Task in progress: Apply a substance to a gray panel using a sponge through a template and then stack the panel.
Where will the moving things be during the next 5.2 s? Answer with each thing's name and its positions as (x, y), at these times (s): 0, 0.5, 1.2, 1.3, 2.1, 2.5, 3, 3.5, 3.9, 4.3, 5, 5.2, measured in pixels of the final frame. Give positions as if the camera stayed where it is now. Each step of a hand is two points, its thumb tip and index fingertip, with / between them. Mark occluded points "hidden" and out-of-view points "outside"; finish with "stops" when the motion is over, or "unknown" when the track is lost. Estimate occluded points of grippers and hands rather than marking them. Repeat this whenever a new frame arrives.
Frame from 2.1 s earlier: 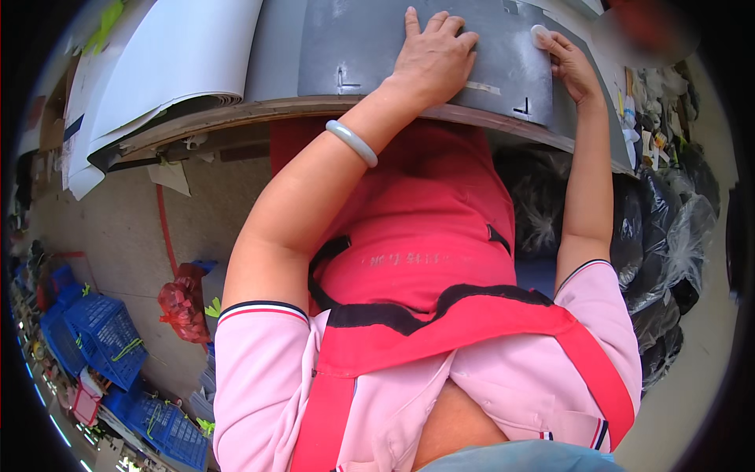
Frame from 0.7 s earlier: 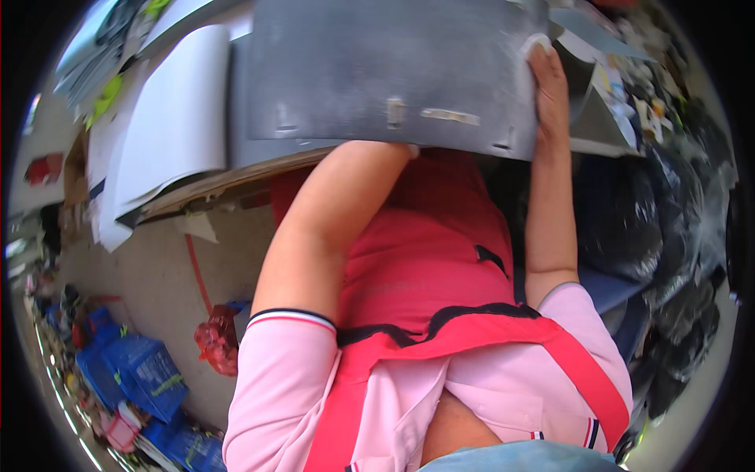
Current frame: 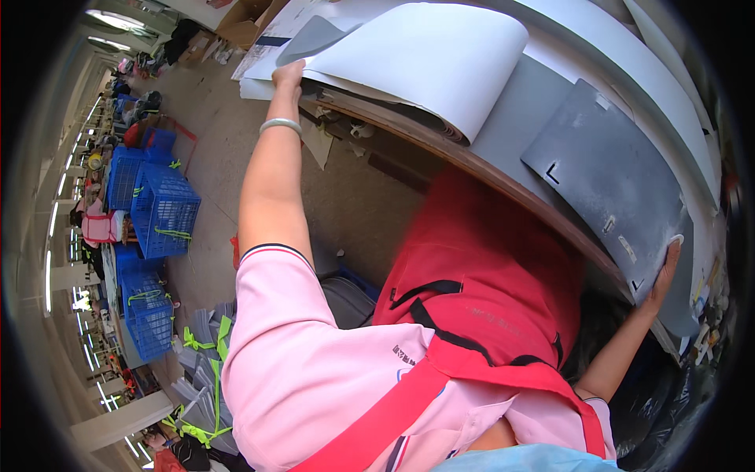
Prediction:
dark gray slotted template: (613, 183) (624, 179) (623, 174) (617, 169) (621, 173) (606, 174) (591, 173) (582, 180) (578, 178) (572, 174) (548, 151) (571, 171)
small round white sponge pad: (677, 240) (680, 231) (678, 222) (678, 221) (676, 213) (672, 213) hidden hidden hidden hidden (663, 207) (663, 225)
gray panel with white back: (425, 65) (443, 65) stops
left hand: (305, 60)/(296, 65) (345, 34)/(320, 15) (557, 167)/(561, 166) (556, 167)/(561, 165) (563, 190)/(564, 183) (550, 192)/(554, 183) (542, 183)/(549, 169) (532, 193)/(533, 180) (532, 191)/(529, 182) (530, 189)/(528, 180) (615, 203)/(607, 197) (611, 201)/(608, 192)
right hand: (676, 243)/(668, 229) (681, 235)/(677, 227) (678, 226)/(674, 221) (678, 225)/(675, 219) (678, 216)/(674, 215) (670, 215)/(668, 217) (665, 207)/(663, 216) (662, 209)/(659, 214) (660, 207)/(658, 212) (658, 204)/(656, 207) (661, 206)/(658, 209) (663, 234)/(656, 241)

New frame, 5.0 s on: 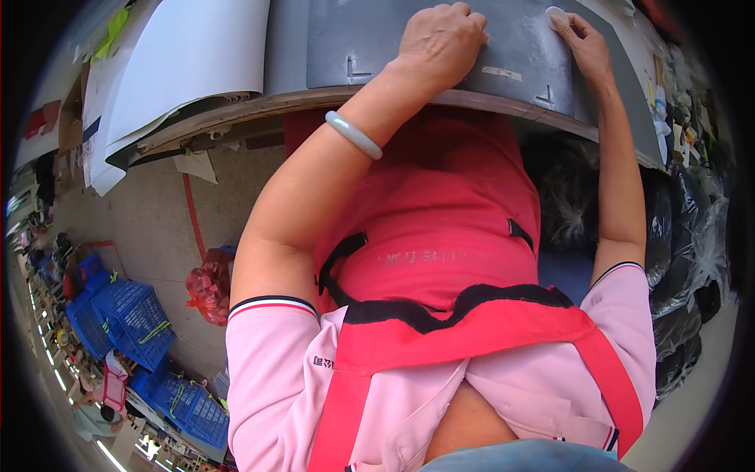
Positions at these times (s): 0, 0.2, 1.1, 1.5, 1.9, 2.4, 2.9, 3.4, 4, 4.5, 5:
dark gray slotted template: (389, 29) (427, 33) stops
small round white sponge pad: (556, 17) (566, 33) (555, 93) (555, 35) outside outside outside outside outside (365, 68) (359, 63)
left hand: (483, 36)/(469, 35) (477, 36)/(469, 28) (481, 30)/(478, 15) (475, 29)/(478, 9) (472, 35)/(477, 15) (473, 34)/(477, 13) (482, 40)/(481, 14) stops
right hand: (552, 17)/(551, 21) (572, 44)/(567, 55) (548, 85)/(551, 79) (557, 38)/(558, 41) outside outside outside outside outside (357, 52)/(361, 51) (362, 65)/(364, 52)

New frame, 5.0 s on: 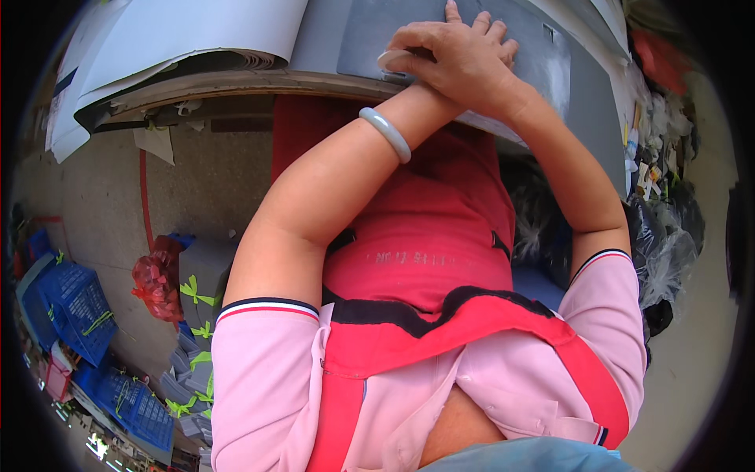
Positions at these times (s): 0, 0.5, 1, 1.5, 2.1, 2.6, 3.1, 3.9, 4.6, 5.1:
dark gray slotted template: (436, 12) (436, 12) (459, 40) (480, 25) (469, 32) (467, 36) (467, 41) (466, 45) (461, 42) (459, 40)
small round white sponge pad: (387, 60) (500, 17) (576, 65) hidden hidden hidden hidden hidden hidden hidden
left hand: (506, 67)/(506, 42) (500, 54)/(497, 34) (504, 61)/(500, 41) (457, 102)/(462, 83) (440, 87)/(445, 82) (449, 78)/(449, 70) (455, 84)/(453, 79) (448, 91)/(453, 83) (448, 91)/(451, 86) (444, 87)/(444, 79)
right hand: (392, 63)/(394, 50) (507, 30)/(505, 26) (576, 64)/(571, 64) (558, 41)/(551, 45) stops

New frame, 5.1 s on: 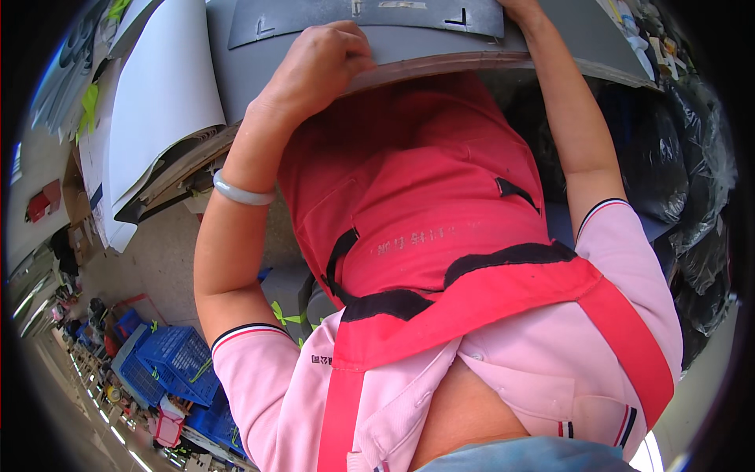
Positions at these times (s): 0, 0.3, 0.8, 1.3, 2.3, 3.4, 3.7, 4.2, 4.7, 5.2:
dark gray slotted template: (366, 9) (366, 10) outside outside outside (385, 17) (385, 21) (381, 20) stops
gray panel with white back: (242, 77) (242, 77) (242, 77) (342, 24) (185, 99) (165, 92) stops
left hand: (365, 60)/(362, 54) (365, 58)/(365, 52) (331, 66)/(355, 44) (558, 32)/(562, 13) (121, 204)/(125, 210) (313, 79)/(299, 70) (314, 87)/(301, 78) (311, 86)/(302, 82) (330, 75)/(318, 69) (431, 16)/(422, 10)

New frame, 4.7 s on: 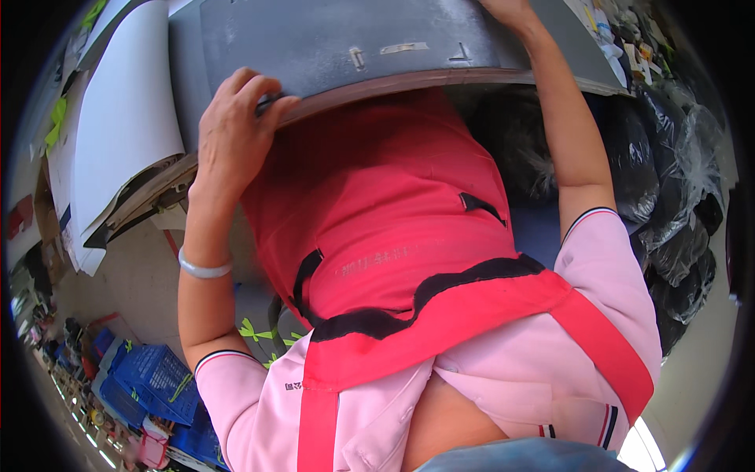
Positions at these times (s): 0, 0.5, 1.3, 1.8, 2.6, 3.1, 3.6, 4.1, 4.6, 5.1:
small round white sponge pad: hidden outside (464, 53) (474, 44) outside outside outside outside outside (273, 82)
left hand: (291, 96)/(278, 90) (398, 30)/(389, 23) (389, 26)/(384, 3) (389, 26)/(384, 2) (392, 29)/(391, 7) (395, 29)/(393, 8) (402, 28)/(396, 2) (405, 28)/(399, 5) (404, 28)/(393, 4) (405, 26)/(402, 0)
right hand: outside outside (465, 53)/(466, 46) (472, 36)/(472, 32) outside outside outside outside outside (263, 70)/(268, 66)

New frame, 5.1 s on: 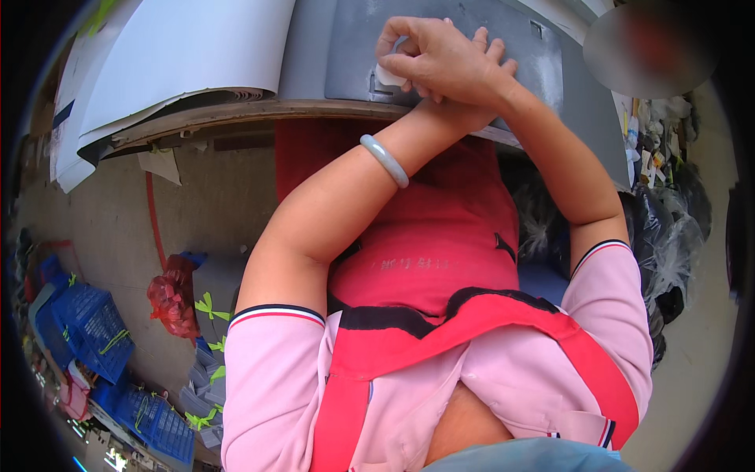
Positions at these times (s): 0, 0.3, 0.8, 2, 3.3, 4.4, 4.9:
dark gray slotted template: (454, 18) (454, 18) (454, 18) (463, 39) (512, 48) (495, 34) (455, 43)
small round white sponge pad: (388, 74) (383, 96) (370, 78) hidden hidden (584, 88) (550, 54)
gray panel with white back: (306, 50) (306, 50) (306, 50) (306, 50) (334, 50) (182, 40) (205, 19)
left hand: (504, 84)/(510, 61) (505, 91)/(508, 58) (504, 83)/(505, 59) (508, 158)/(521, 149) (545, 105)/(553, 96) (75, 121)/(74, 127) (124, 40)/(110, 35)
right hand: (387, 59)/(389, 57) (376, 75)/(379, 73) (370, 83)/(375, 72) (566, 49)/(558, 47) (605, 76)/(597, 67) (586, 90)/(580, 84) (553, 61)/(547, 58)

